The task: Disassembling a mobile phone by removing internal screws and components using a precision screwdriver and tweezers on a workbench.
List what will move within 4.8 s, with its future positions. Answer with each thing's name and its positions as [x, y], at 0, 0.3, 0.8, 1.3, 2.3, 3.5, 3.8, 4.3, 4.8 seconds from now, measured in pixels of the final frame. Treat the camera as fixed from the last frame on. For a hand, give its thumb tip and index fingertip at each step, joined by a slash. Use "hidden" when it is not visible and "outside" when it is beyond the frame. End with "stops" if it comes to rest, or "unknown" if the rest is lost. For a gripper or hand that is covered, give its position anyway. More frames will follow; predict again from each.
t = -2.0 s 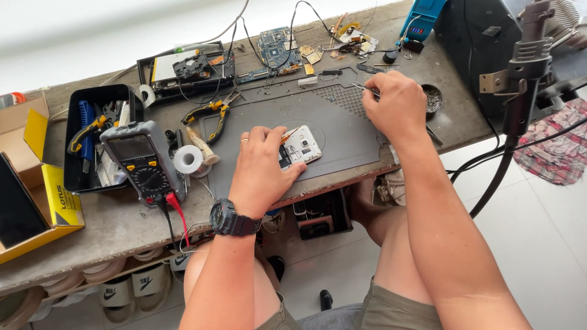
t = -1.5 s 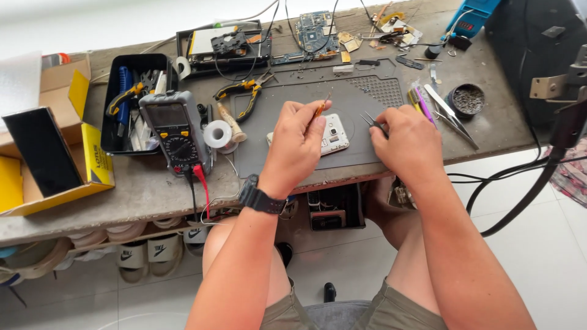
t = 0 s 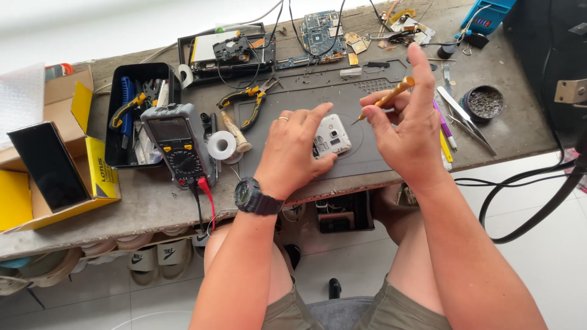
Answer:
white opened mobile phone: [327, 137] [316, 138] [275, 147] stops
gold precision screwdriver: [387, 98] [366, 107] [351, 109] [342, 113] [340, 113] [347, 120] [349, 112] [347, 110] [343, 110]
left hand: [331, 156]/[328, 107] [321, 157]/[321, 115] [331, 130]/[335, 134] [334, 131]/[334, 136] [341, 133]/[332, 135] [340, 132]/[333, 136] [345, 133]/[342, 132] stops
right hand: [368, 105]/[414, 52] [349, 119]/[367, 82] [339, 119]/[348, 80] [327, 118]/[333, 90] [343, 116]/[333, 93] [335, 123]/[339, 98] [348, 115]/[343, 85] [349, 113]/[342, 88] [346, 115]/[340, 90]

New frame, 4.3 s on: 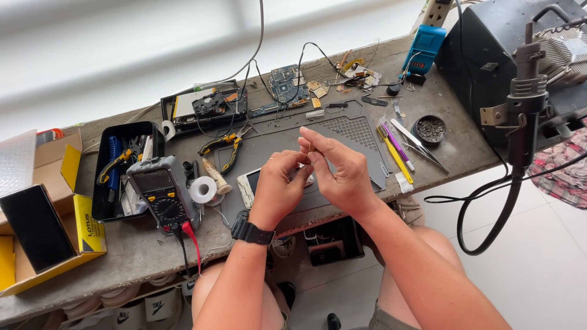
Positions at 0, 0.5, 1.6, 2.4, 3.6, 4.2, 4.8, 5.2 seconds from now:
gold precision screwdriver: [309, 148] [305, 149] [271, 140] [266, 141] stops
thin metal tweezers: [376, 183] [376, 183] [347, 161] [333, 164] [319, 172] stops
left hand: [313, 166]/[311, 163] [311, 167]/[310, 166] [296, 147]/[290, 150] [290, 146]/[286, 149] stops
right hand: [312, 150]/[301, 131] [309, 152]/[299, 133] [345, 165]/[343, 156] [333, 166]/[327, 157] [323, 170]/[323, 171] stops

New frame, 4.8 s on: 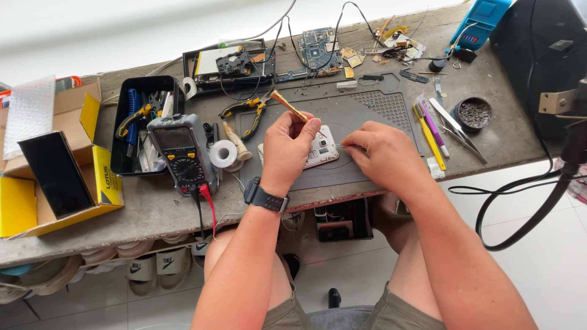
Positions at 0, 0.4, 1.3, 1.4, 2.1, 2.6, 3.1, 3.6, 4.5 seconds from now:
white opened mobile phone: [317, 148] [317, 148] [317, 148] [317, 148] [317, 148] [317, 148] [317, 148] [317, 148] [288, 155]
gold precision screwdriver: [293, 110] [294, 110] [294, 110] [294, 110] [294, 110] [295, 110] [294, 110] [296, 110] [248, 103]
thin metal tweezers: [349, 146] [346, 146] [347, 144] [348, 143] [346, 144] [346, 144] [345, 145] [370, 121] hidden
left hand: [317, 118]/[312, 119] [317, 118]/[313, 119] [318, 119]/[314, 119] [318, 118]/[313, 119] [317, 119]/[314, 120] [317, 119]/[314, 120] [318, 119]/[314, 120] [320, 118]/[319, 118] [267, 108]/[278, 109]
right hand: [348, 146]/[347, 147] [348, 145]/[348, 147] [350, 140]/[351, 147] [351, 139]/[354, 145] [348, 141]/[353, 149] [348, 141]/[352, 149] [348, 142]/[353, 151] [369, 124]/[356, 111] [299, 171]/[291, 133]

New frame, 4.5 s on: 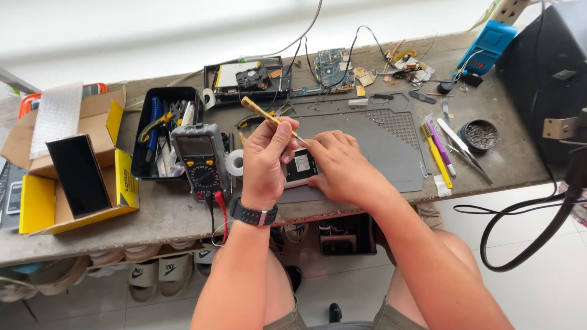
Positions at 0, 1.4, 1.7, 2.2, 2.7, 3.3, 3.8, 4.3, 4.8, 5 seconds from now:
white opened mobile phone: [301, 167] [337, 159] [337, 162] [322, 175] stops
gold precision screwdriver: [268, 116] [293, 128] [298, 129] [308, 131] [356, 112] [358, 115] [350, 117] [344, 130] [332, 134] [333, 133]
thin metal tweezers: hidden hidden hidden hidden [297, 144] [295, 157] [277, 171] [273, 164] stops
left hand: [285, 122]/[295, 123] [311, 136]/[312, 139] [318, 138]/[319, 142] [334, 140]/[337, 133] [296, 157]/[289, 116] [302, 156]/[307, 148] [292, 169]/[282, 164] [286, 164]/[279, 159] [280, 163]/[279, 161] [285, 163]/[283, 160]
right hand: [311, 183]/[305, 146] [342, 175]/[348, 161] [343, 178]/[352, 168] [326, 154]/[327, 145] [342, 142]/[352, 112] [347, 136]/[350, 123] [337, 135]/[341, 121] [330, 145]/[338, 131] [318, 149]/[327, 133] [319, 149]/[327, 132]

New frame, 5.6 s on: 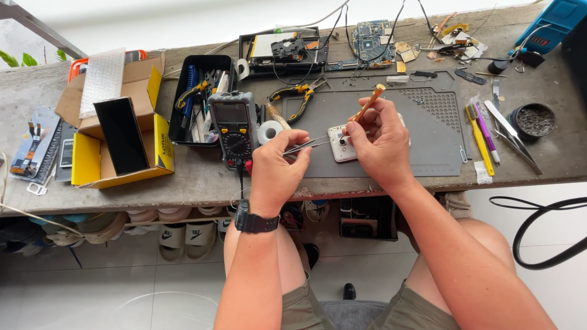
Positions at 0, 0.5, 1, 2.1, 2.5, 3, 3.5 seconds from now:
gold precision screwdriver: [365, 107] [356, 112] [352, 114] [348, 114] stops
left hand: [308, 149]/[306, 138] [311, 148]/[314, 141] stops
right hand: [351, 123]/[362, 102] [343, 125]/[353, 110] [345, 127]/[347, 111] [338, 126]/[342, 115] [342, 125]/[344, 111] [338, 127]/[344, 111] [340, 125]/[339, 110]

